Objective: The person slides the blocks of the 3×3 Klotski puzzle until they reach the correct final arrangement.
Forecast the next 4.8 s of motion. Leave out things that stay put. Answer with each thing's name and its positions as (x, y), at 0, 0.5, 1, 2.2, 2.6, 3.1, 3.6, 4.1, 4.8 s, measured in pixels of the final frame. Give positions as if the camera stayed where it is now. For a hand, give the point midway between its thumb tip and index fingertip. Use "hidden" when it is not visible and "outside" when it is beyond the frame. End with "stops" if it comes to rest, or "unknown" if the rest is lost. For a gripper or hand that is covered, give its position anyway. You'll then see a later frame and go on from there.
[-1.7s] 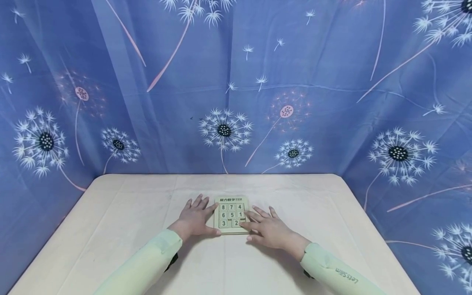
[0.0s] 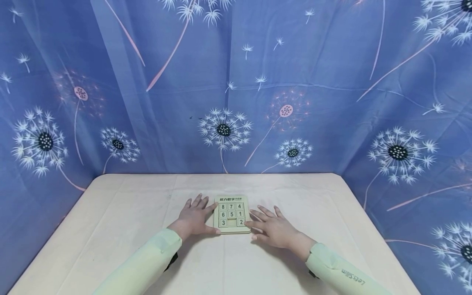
right hand: (250, 231) (249, 227) (240, 227) unknown

